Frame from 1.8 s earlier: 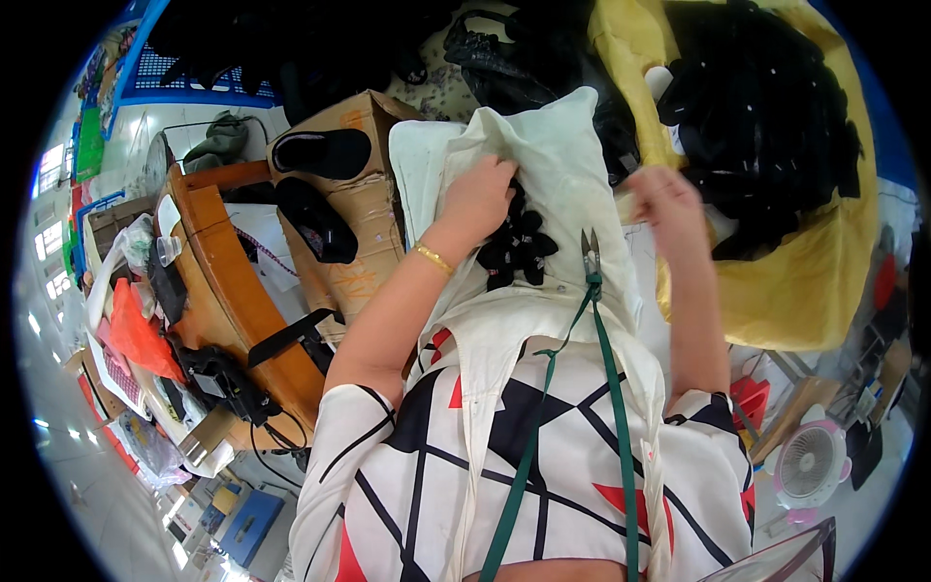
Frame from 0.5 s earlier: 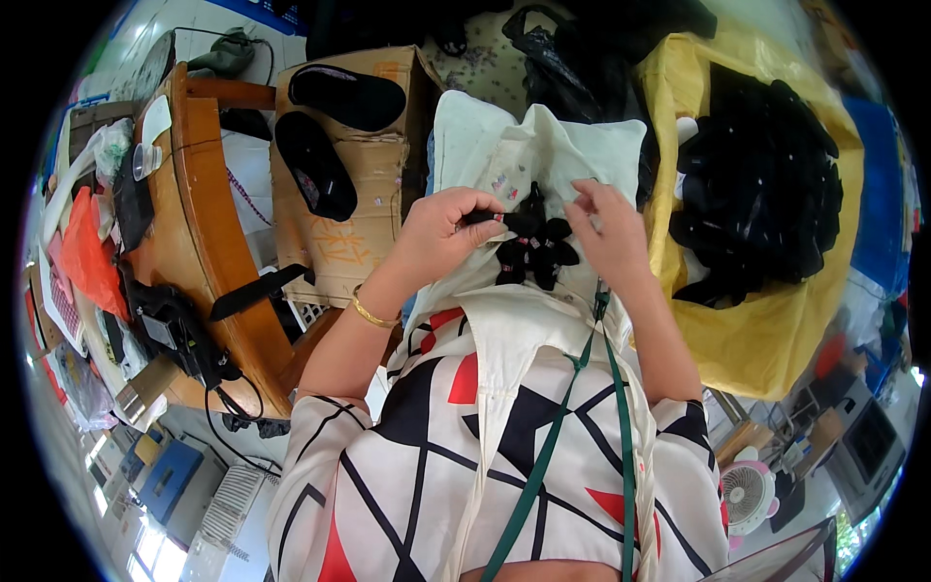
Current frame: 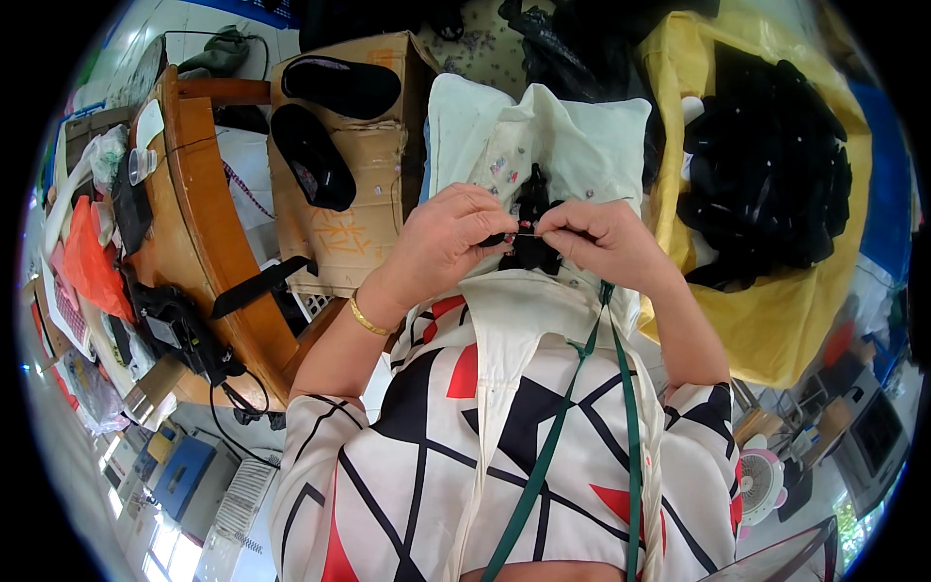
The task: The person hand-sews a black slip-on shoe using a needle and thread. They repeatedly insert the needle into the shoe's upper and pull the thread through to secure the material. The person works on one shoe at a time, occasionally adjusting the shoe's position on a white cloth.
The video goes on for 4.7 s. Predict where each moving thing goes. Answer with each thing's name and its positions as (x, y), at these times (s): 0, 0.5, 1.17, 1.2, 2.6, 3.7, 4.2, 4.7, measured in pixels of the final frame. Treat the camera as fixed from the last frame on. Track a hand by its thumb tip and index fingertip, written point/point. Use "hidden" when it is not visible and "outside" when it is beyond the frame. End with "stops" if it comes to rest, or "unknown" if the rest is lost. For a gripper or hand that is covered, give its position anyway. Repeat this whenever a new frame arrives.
black slip-on shoe: (340, 86) (340, 86) (340, 86) (340, 86) (340, 86) (340, 86) (346, 85) (417, 180)
black bow with a rhinestone: (525, 230) (524, 234) (517, 264) (517, 265) (508, 253) (521, 193) (537, 182) (548, 172)
sewing needle with thread: (529, 234) (528, 241) (524, 258) (524, 259) hidden (536, 181) (554, 184) (572, 173)
left hand: (498, 247)/(510, 225) (498, 253)/(511, 233) (509, 269)/(518, 253) (509, 269)/(518, 253) (510, 264)/(510, 248) (482, 187)/(478, 176) (383, 88)/(359, 88) (429, 169)/(423, 173)
right hand: (554, 240)/(546, 232) (556, 248)/(541, 242) (543, 264)/(537, 266) (544, 264)/(536, 265) (531, 257)/(531, 242) (542, 215)/(542, 204) (563, 196)/(563, 193) (575, 183)/(567, 174)

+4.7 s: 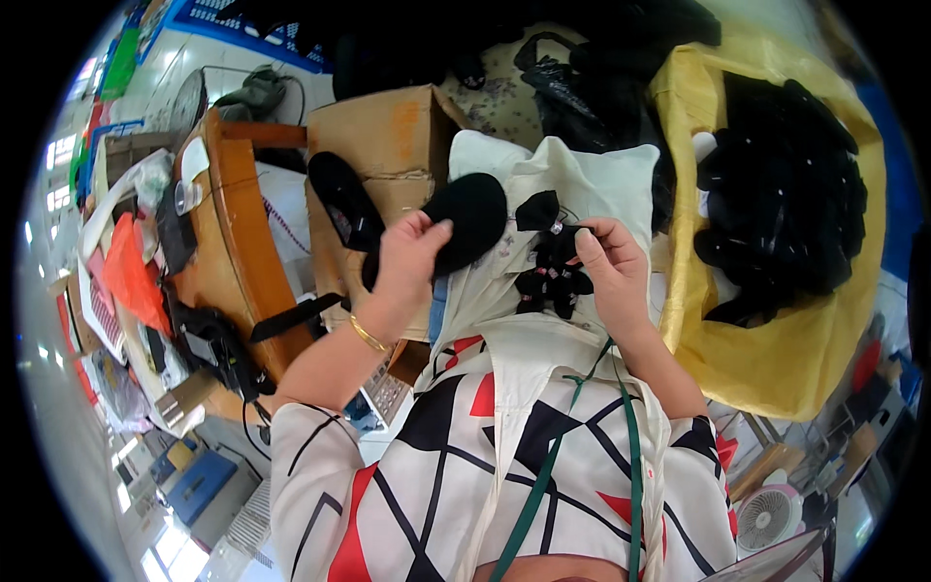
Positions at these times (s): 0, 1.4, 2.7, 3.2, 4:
black slip-on shoe: (439, 233) (487, 252) (491, 254) (488, 255) (552, 240)
black bow with a rhinestone: (554, 226) hidden hidden hidden (570, 264)
sewing needle with thread: (576, 226) (512, 246) (514, 250) (501, 233) (602, 267)
left hand: (451, 222)/(446, 226) (498, 243)/(503, 232) (496, 244)/(502, 243) (506, 252)/(514, 240) (558, 277)/(566, 257)
right hand: (578, 235)/(572, 226) (529, 260)/(526, 254) (523, 263)/(525, 253) (518, 249)/(520, 240) (622, 251)/(611, 259)

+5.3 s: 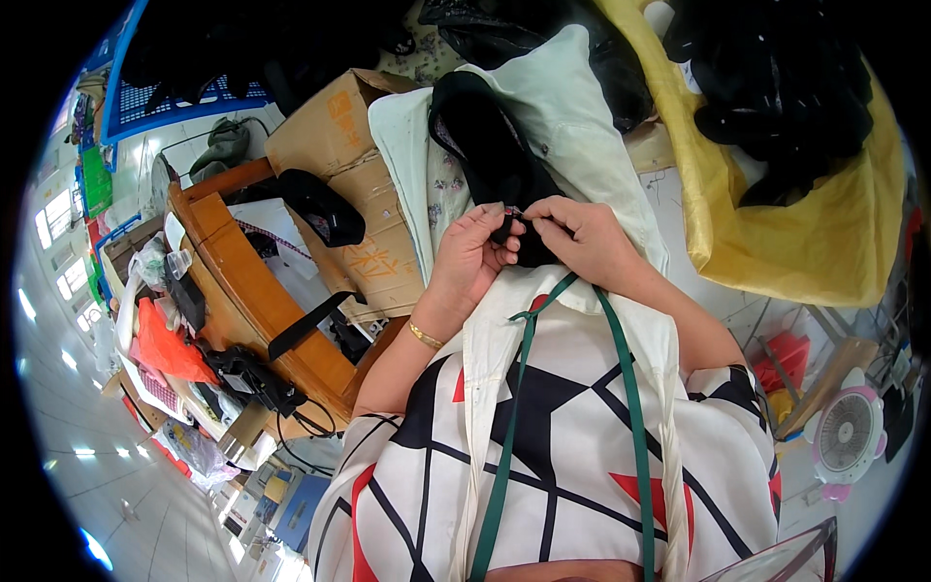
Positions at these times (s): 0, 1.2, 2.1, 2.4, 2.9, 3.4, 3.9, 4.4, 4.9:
black bow with a rhinestone: (512, 214) (529, 218) (530, 219) (530, 221) (519, 229) (500, 229) (505, 248) (508, 247) (513, 251)
sewing needle with thread: (521, 217) hidden hidden hidden hidden hidden (530, 223) (578, 264) (515, 227)
left hand: (494, 205)/(505, 213) (527, 225)/(530, 217) (527, 227)/(527, 218) (530, 229)/(531, 222) (521, 229)/(519, 221) (504, 237)/(504, 225) (503, 256)/(502, 243) (497, 255)/(501, 240) (504, 264)/(508, 246)
right hand: (542, 223)/(532, 216) (546, 225)/(546, 229) (548, 230)/(545, 230) (531, 229)/(529, 208) (526, 188)/(526, 185) (513, 224)/(511, 214) (537, 203)/(536, 220) (610, 235)/(606, 247) (536, 230)/(531, 226)

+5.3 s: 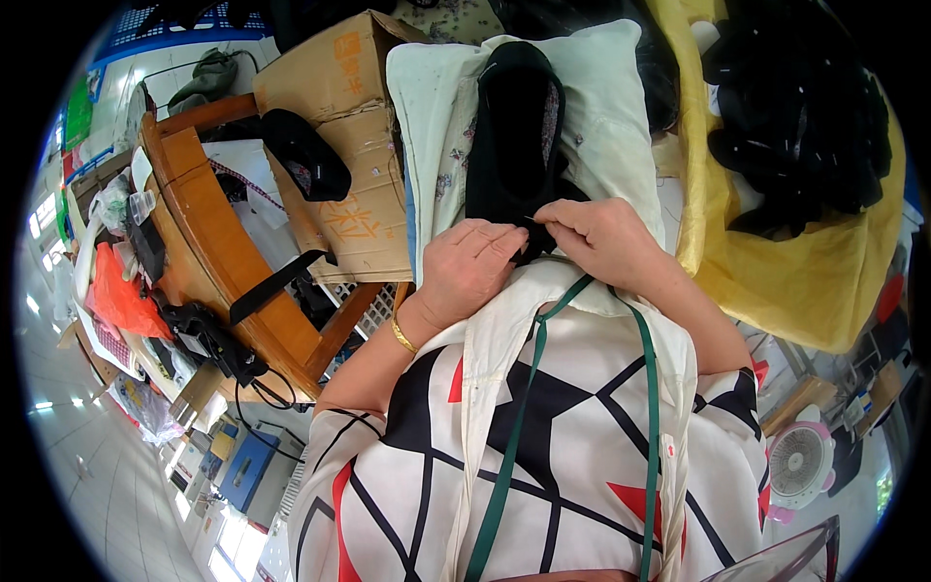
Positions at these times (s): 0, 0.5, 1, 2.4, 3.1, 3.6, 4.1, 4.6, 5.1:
black bow with a rhinestone: (525, 240) (523, 242) (518, 244) (517, 233) (518, 228) (518, 227) (514, 223) (512, 231) (512, 239)
sewing needle with thread: (529, 218) (526, 217) (523, 218) (524, 190) (526, 231) (525, 233) (520, 224) (498, 202) (495, 209)
left hand: (511, 253)/(522, 237) (510, 252)/(520, 235) (510, 254)/(518, 236) (512, 240)/(512, 225) (503, 240)/(501, 225) (504, 241)/(499, 224) (499, 243)/(498, 221) (504, 250)/(508, 226) (503, 252)/(509, 232)
right hand: (556, 226)/(545, 217) (550, 222)/(539, 213) (543, 219)/(538, 212) (547, 195)/(541, 199) (552, 243)/(542, 232) (543, 241)/(541, 230) (527, 228)/(539, 224) (513, 211)/(524, 208) (504, 213)/(512, 209)

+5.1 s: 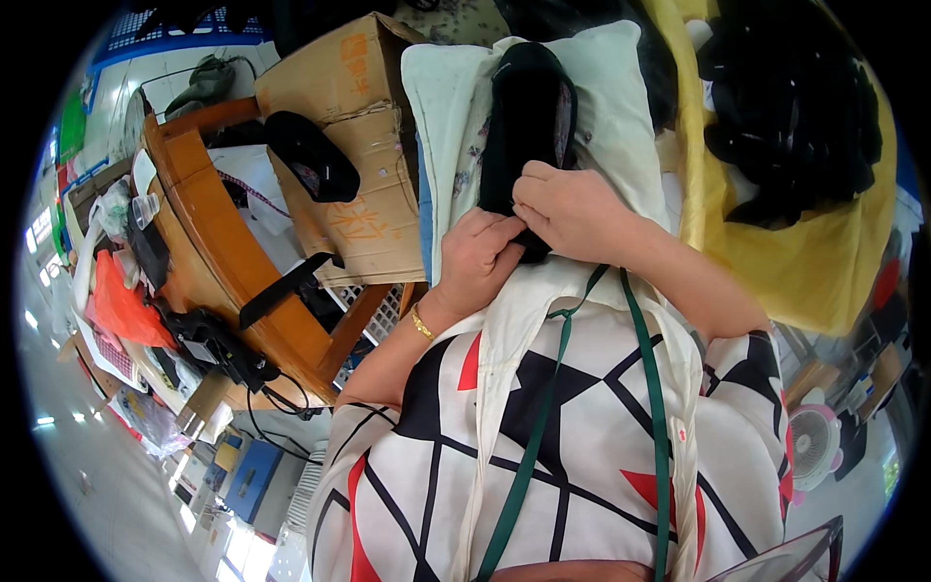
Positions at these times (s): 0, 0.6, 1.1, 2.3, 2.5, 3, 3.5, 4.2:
black slip-on shoe: (528, 148) (526, 161) (526, 152) (469, 179) (477, 171) (464, 165) stops
black bow with a rhinestone: (527, 233) (531, 227) hidden (418, 137) (418, 137) (428, 136) (421, 128) (436, 137)
sewing needle with thread: (512, 204) (494, 109) (463, 166) (527, 129) (532, 119) (450, 92) (494, 106) hidden
left hand: (518, 246)/(524, 226) (513, 242)/(521, 220) (524, 216)/(518, 209) (417, 88)/(428, 71) (424, 87)/(406, 97) (441, 150)/(424, 139) (421, 120)/(415, 122) (449, 142)/(430, 126)
right hand: (521, 207)/(528, 203) (506, 111)/(505, 135) (474, 131)/(473, 151) (555, 131)/(547, 124) (555, 120)/(555, 110) (465, 139)/(457, 120) (505, 129)/(514, 107) (498, 144)/(529, 141)

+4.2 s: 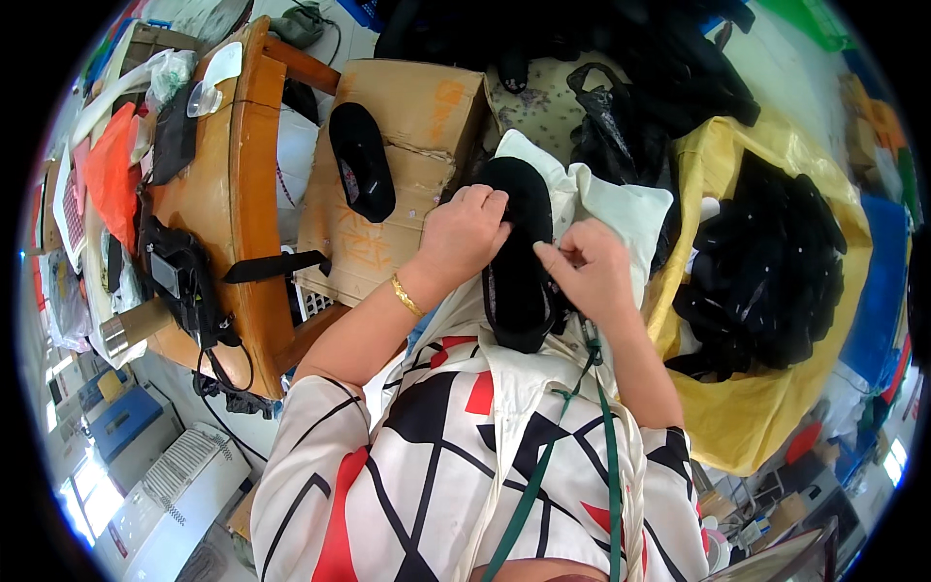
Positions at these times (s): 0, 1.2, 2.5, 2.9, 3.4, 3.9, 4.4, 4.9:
sewing needle with thread: hidden (523, 243) (506, 221) (507, 225) (511, 222) (510, 201) (526, 153) (596, 189)
left hand: (506, 226)/(502, 206) (503, 204)/(485, 200) (497, 204)/(494, 211) stops
right hand: (549, 249)/(572, 257) (531, 262)/(528, 263) (516, 239)/(523, 236) (515, 239)/(519, 232) (515, 229)/(525, 223) (520, 209)/(523, 207) (530, 155)/(526, 165) (602, 202)/(602, 193)

